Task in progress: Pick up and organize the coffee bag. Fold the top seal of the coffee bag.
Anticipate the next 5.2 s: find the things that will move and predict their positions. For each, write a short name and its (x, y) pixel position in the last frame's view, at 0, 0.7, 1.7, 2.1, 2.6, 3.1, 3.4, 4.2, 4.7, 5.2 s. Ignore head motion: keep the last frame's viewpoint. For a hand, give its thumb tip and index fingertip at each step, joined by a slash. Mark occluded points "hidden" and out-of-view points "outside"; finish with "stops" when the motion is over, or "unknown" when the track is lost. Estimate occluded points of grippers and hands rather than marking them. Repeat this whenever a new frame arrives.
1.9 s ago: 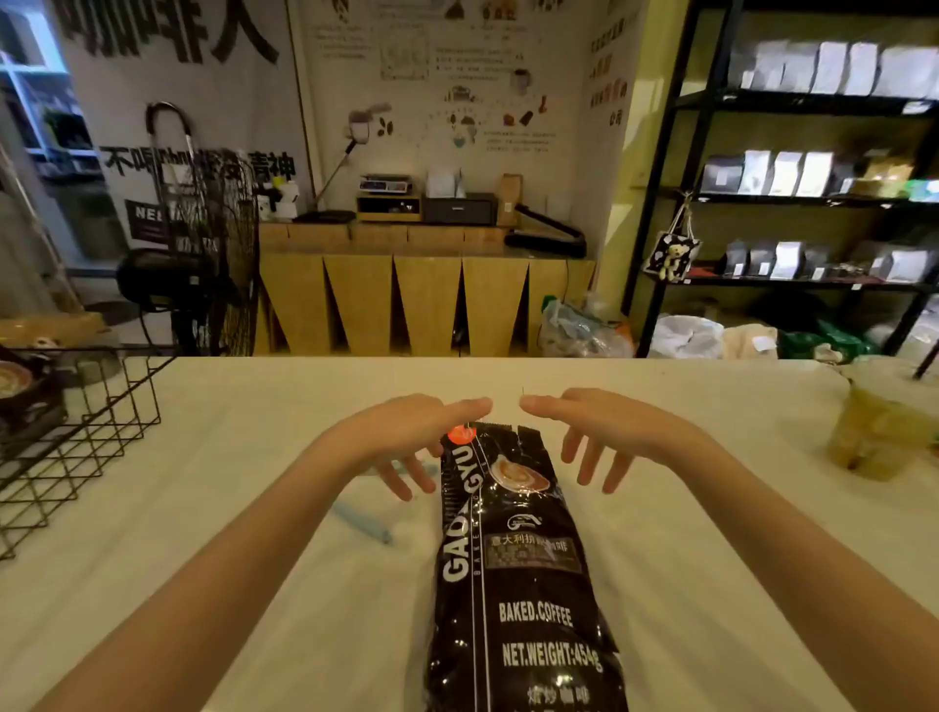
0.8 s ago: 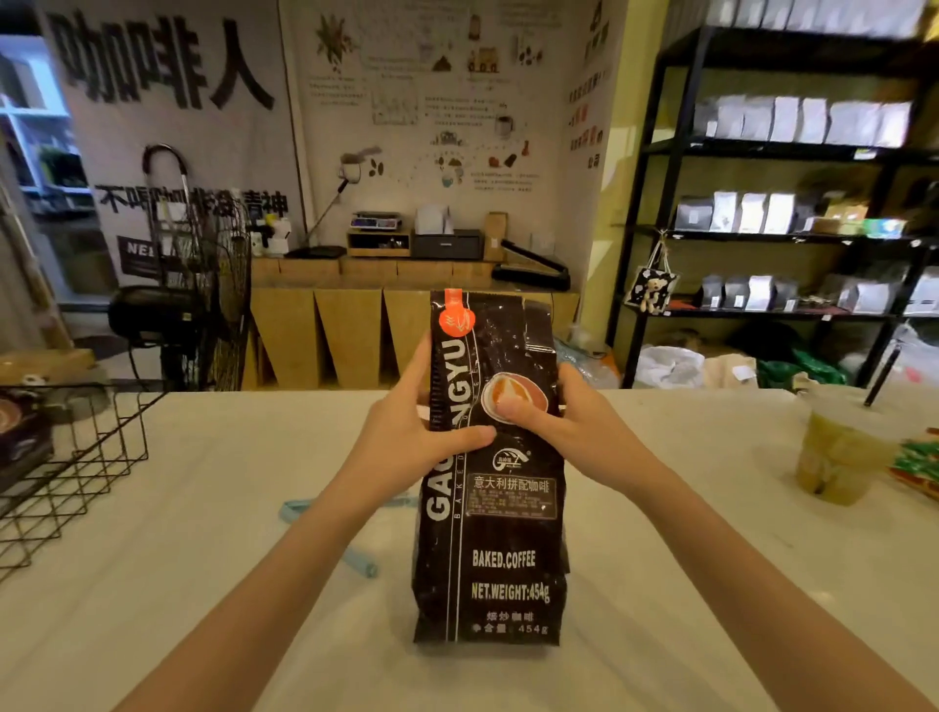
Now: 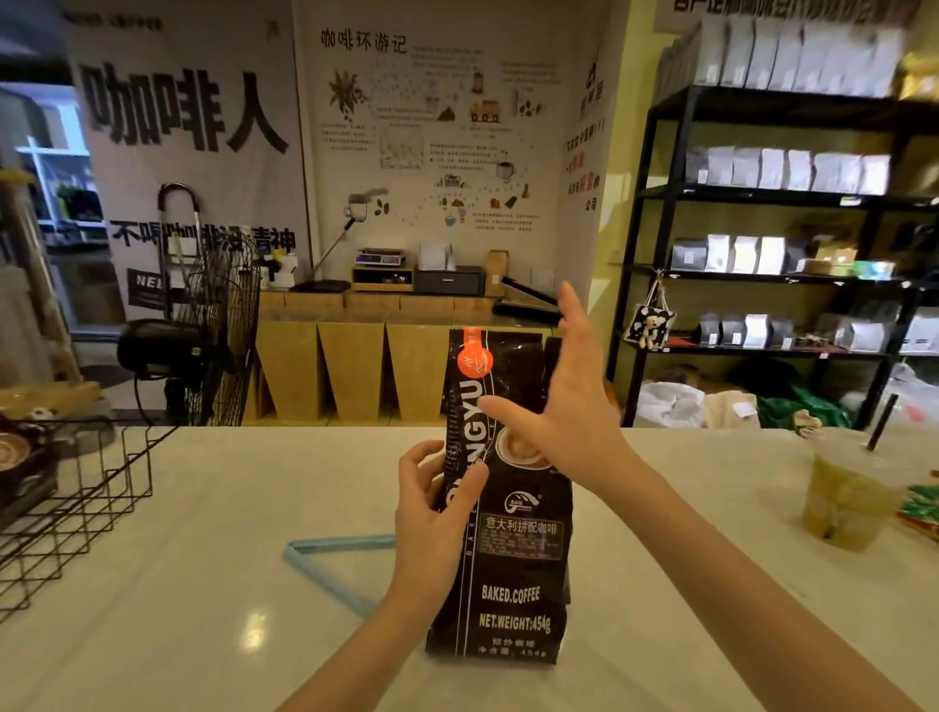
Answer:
dark brown coffee bag: (508, 517) (512, 521) (507, 522) (515, 527) (529, 532) (505, 522) (510, 518) (487, 520) (464, 512) (456, 519)
left hand: (485, 470)/(456, 439) (483, 475)/(475, 462) (467, 474)/(471, 486) (490, 478)/(480, 464) (504, 481)/(494, 465) (481, 456)/(449, 413) (524, 459)/(491, 418) (574, 330)/(541, 311) (490, 299)/(484, 328) (495, 299)/(489, 330)
right hand: (475, 397)/(552, 282) (454, 414)/(447, 401) (427, 403)/(428, 372) (433, 404)/(450, 377) (454, 396)/(473, 389) (525, 412)/(568, 359) (516, 471)/(519, 440) (476, 455)/(499, 425) (493, 488)/(497, 489) (496, 497)/(482, 506)

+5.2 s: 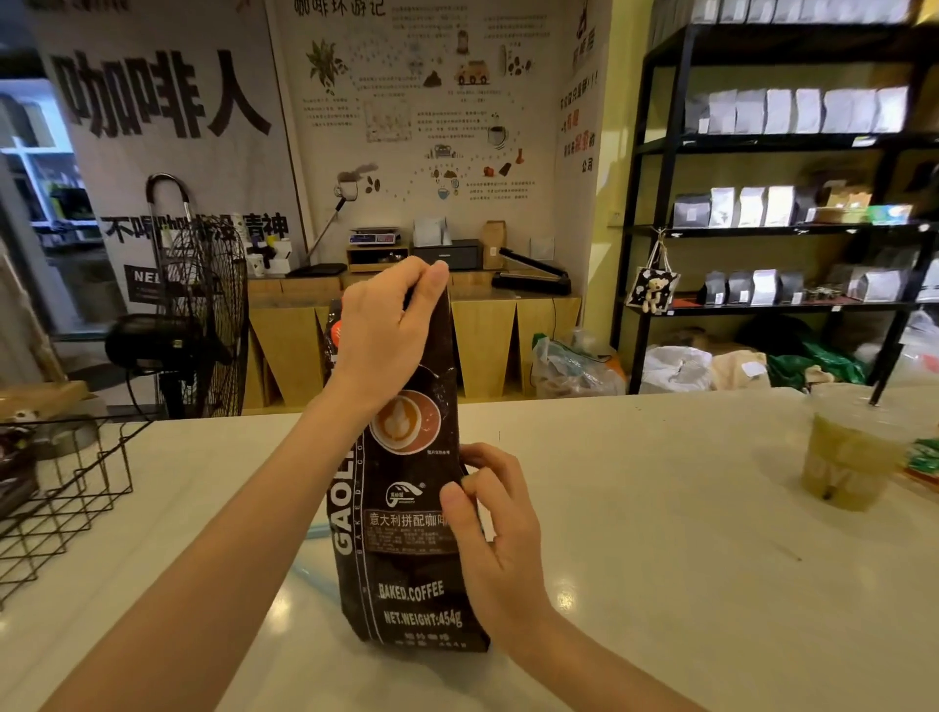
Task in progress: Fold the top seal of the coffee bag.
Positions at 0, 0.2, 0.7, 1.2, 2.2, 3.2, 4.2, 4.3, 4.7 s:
dark brown coffee bag: (399, 508) (391, 508) (389, 517) (415, 520) (438, 491) (442, 499) (440, 517) stops
left hand: (441, 265)/(440, 301) (429, 256)/(426, 306) (448, 227)/(412, 300) (475, 239)/(466, 304) (420, 372)/(410, 366) (399, 379)/(404, 333) (406, 386)/(414, 386) stops
right hand: (449, 481)/(438, 490) (440, 459)/(442, 443) (453, 468)/(430, 467) (466, 453)/(445, 438) (464, 397)/(456, 391) (479, 380)/(475, 329) (466, 387)/(462, 380) (469, 385)/(460, 382) (476, 384)/(463, 376)

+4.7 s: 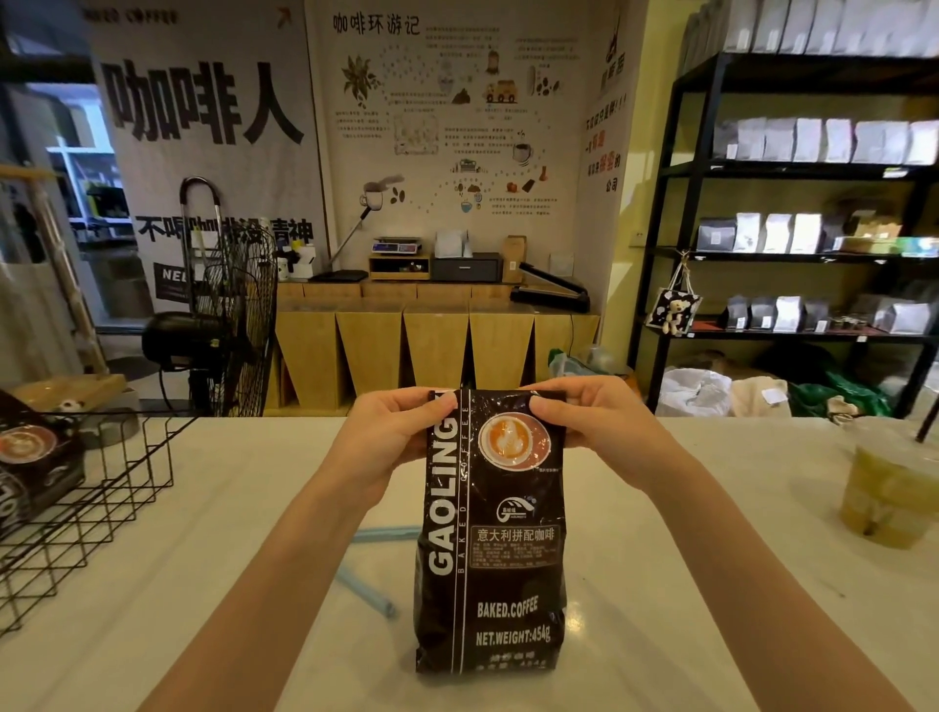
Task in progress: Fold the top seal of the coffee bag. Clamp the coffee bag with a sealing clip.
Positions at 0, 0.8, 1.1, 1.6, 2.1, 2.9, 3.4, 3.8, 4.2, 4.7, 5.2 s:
dark brown coffee bag: (493, 529) (494, 529) (496, 530) (495, 536) (493, 541) (495, 552) (495, 555) (489, 557) stops
light blue sealing clip: (361, 564) (361, 564) (361, 564) (361, 564) (374, 529) (475, 437) (499, 430) (483, 432) (491, 431) (501, 432) (533, 422)
left hand: (457, 400)/(471, 404) (462, 384)/(474, 398) (459, 382)/(471, 402) (362, 508)/(378, 495) (338, 539)/(341, 533) (438, 429)/(431, 406) (454, 429)/(464, 404) (444, 430)/(452, 406) (444, 431)/(452, 409) (458, 423)/(468, 378) (558, 412)/(552, 395)
right hand: (529, 400)/(516, 391) (523, 401)/(511, 404) (531, 397)/(517, 403) (514, 404)/(506, 411) (511, 406)/(505, 415) (515, 410)/(507, 414) (522, 404)/(501, 401) (545, 415)/(528, 370) (548, 420)/(542, 407) (548, 419)/(545, 409) (556, 424)/(545, 402)

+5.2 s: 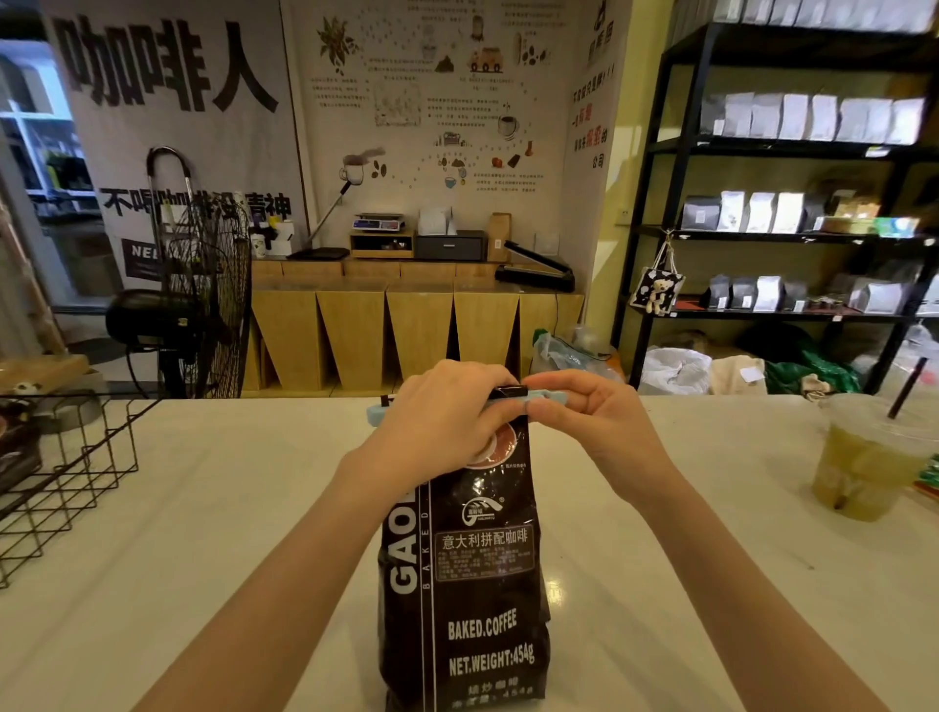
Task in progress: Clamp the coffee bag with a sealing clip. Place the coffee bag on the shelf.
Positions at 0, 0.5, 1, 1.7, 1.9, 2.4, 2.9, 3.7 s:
dark brown coffee bag: (464, 546) (465, 548) (466, 548) (462, 548) (445, 536) (126, 420) outside outside
light blue sealing clip: (499, 402) (501, 409) (480, 412) (471, 414) (440, 401) (68, 259) outside outside
left hand: (534, 391)/(529, 374) (540, 393)/(539, 373) (507, 413)/(456, 317) (463, 496)/(445, 472) (438, 486)/(420, 459) (112, 356)/(77, 329) outside outside
right hand: (532, 404)/(522, 381) (540, 409)/(527, 392) (539, 409)/(522, 395) (501, 527)/(494, 483) (476, 509)/(466, 463) (177, 389)/(180, 349) outside outside

